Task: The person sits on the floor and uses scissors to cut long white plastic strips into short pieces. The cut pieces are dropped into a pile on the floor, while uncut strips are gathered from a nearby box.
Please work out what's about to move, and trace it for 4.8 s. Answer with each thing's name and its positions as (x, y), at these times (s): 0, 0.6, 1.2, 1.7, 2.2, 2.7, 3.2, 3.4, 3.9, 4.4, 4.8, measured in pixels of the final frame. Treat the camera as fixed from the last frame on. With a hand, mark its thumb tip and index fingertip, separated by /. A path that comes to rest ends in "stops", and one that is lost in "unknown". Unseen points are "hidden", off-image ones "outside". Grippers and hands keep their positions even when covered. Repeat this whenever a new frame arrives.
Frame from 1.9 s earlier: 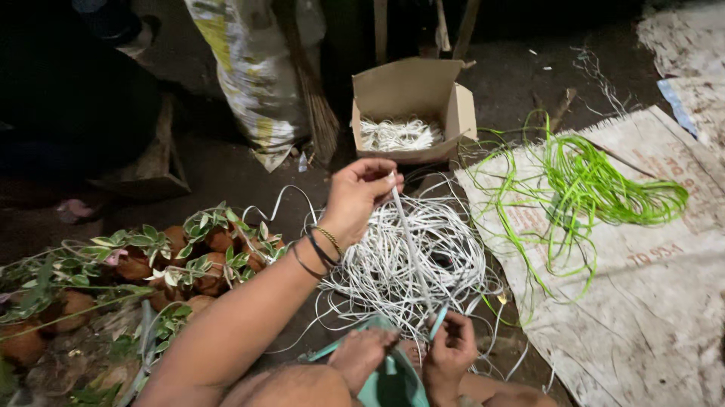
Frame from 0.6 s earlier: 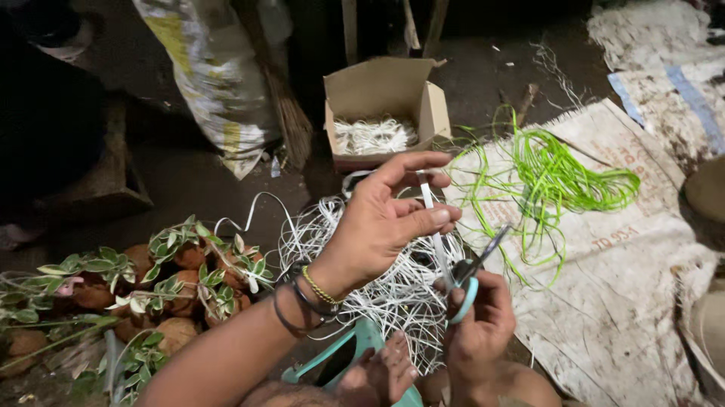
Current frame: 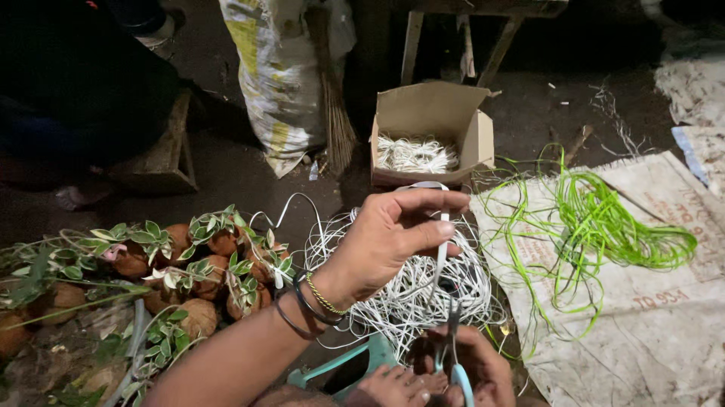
scissors with light blue handles: (451, 348) (463, 368) (479, 374) (477, 379) (470, 375) (472, 375) (479, 377) stops
long white plastic strip: (442, 249) (472, 273) (495, 309) (494, 310) (487, 308) (491, 309) (496, 315) stops
left hand: (449, 230)/(463, 205) (485, 271)/(496, 228) (513, 305)/(528, 273) (515, 306)/(532, 276) (502, 304)/(516, 280) (509, 308)/(526, 277) (515, 304)/(526, 275) (517, 308)/(529, 278) (510, 306)/(520, 275) (514, 306)/(525, 272) (518, 305)/(529, 262)
right hand: (453, 389)/(440, 329) outside/(453, 350) outside/(469, 350) outside/(477, 361) outside/(467, 357) outside/(466, 357) outside/(474, 355) outside/(477, 358) outside/(472, 355) outside/(473, 358) outside/(475, 352)

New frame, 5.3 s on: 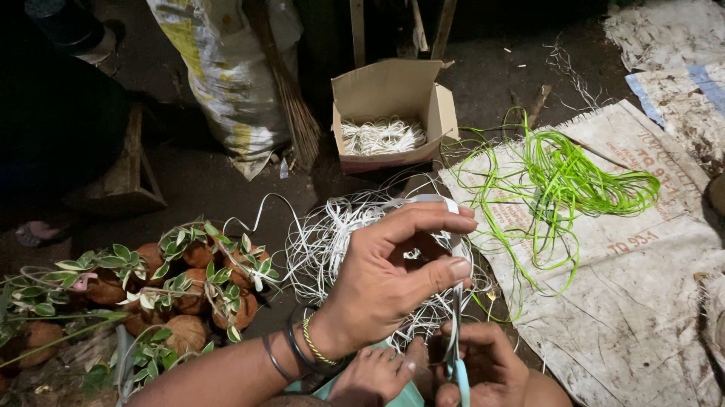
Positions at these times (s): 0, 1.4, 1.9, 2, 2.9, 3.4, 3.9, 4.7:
right hand: (445, 394)/(452, 328) (451, 394)/(453, 327) (446, 391)/(448, 327) (449, 396)/(451, 325) (452, 396)/(454, 324) (445, 393)/(451, 329) (443, 375)/(451, 327) (444, 386)/(447, 327)

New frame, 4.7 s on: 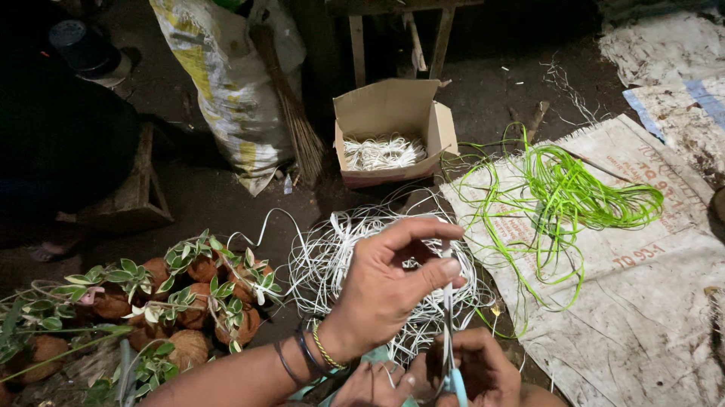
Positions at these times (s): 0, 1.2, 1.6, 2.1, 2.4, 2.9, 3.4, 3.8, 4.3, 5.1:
left hand: (455, 265)/(461, 235) (459, 278)/(464, 252) (457, 274)/(463, 240) (460, 277)/(465, 253) (459, 277)/(465, 252) (454, 272)/(462, 248) (452, 265)/(456, 236) (461, 275)/(465, 245) (447, 254)/(452, 222) (460, 272)/(467, 239)

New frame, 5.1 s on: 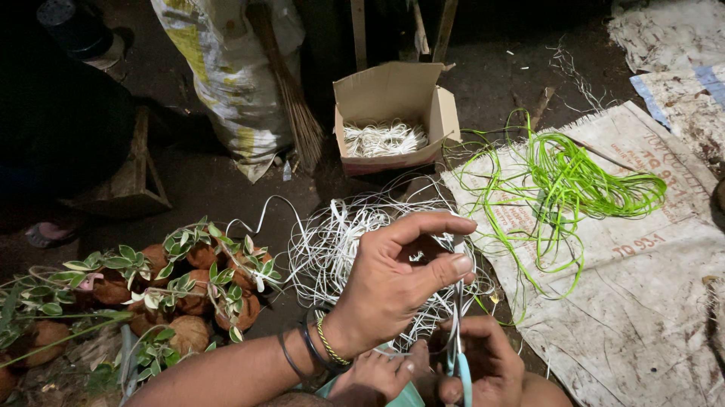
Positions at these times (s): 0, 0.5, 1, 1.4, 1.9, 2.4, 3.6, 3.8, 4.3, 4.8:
long white plastic strip: (460, 280) (452, 276) (457, 281) (459, 281) (459, 281) (461, 283) (462, 281) (455, 266) (470, 289) (456, 264)
left hand: (465, 264)/(472, 231) (459, 259)/(465, 216) (462, 266)/(469, 224) (464, 266)/(470, 226) (464, 265)/(470, 222) (468, 264)/(473, 221) (466, 266)/(475, 230) (460, 241)/(467, 218) (474, 276)/(482, 230) (455, 236)/(462, 209)
right hand: (450, 388)/(451, 325) (449, 391)/(446, 329) (447, 389)/(451, 325) (454, 389)/(452, 326) (446, 389)/(454, 330) (458, 398)/(456, 325) (448, 391)/(458, 332) (444, 393)/(454, 333) (468, 394)/(461, 327) (439, 388)/(454, 336)

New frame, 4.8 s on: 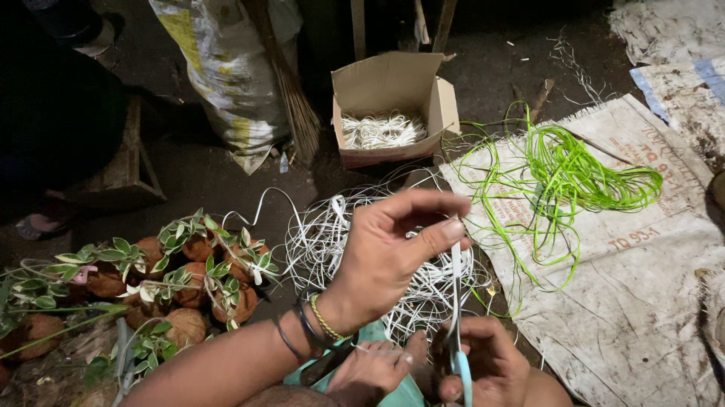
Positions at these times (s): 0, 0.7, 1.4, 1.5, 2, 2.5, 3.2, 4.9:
scissors with light blue handles: (455, 340) (454, 340) (495, 286) (504, 289) (506, 342) (465, 362) (439, 339) (435, 301)
long white plastic strip: (457, 256) (454, 260) (457, 259) (438, 231) (356, 193) (371, 209) (331, 269) (365, 148)
left hand: (456, 228)/(464, 200) (462, 245)/(463, 187) (435, 220)/(447, 206) (402, 177)/(412, 168) (333, 144)/(336, 147) (334, 82)/(338, 70) (346, 163)/(365, 162) unknown
right hand: (437, 379)/(453, 328) (444, 381)/(445, 318) (502, 293)/(494, 269) (501, 298)/(498, 277) (502, 347)/(514, 331) (460, 355)/(462, 357) (436, 347)/(448, 319) (440, 293)/(430, 284)

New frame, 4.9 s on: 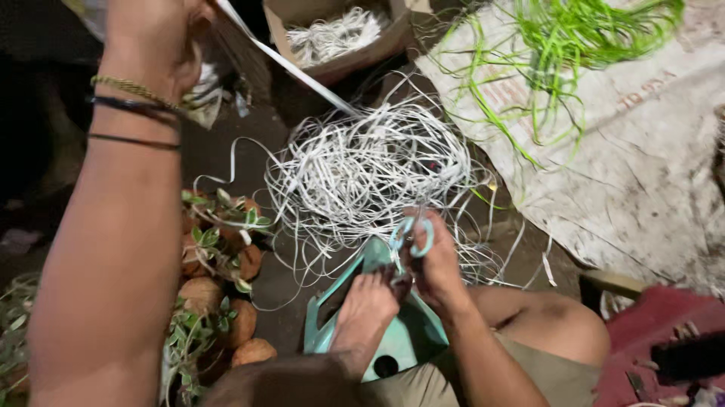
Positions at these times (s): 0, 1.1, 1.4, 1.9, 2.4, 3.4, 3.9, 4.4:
scissors with light blue handles: (413, 230) (479, 201) (473, 206) (479, 223) (386, 251) (385, 255) (382, 248) (412, 237)
long white plastic strip: (294, 71) (422, 163) (426, 211) (436, 228) (388, 171) (384, 221) (365, 199) (338, 172)
right hand: (416, 222)/(407, 211) (512, 193)/(488, 197) (466, 209)/(473, 192) (494, 231)/(469, 206) (400, 238)/(386, 240) (396, 242)/(370, 249) (395, 234)/(378, 230) (405, 256)/(410, 238)

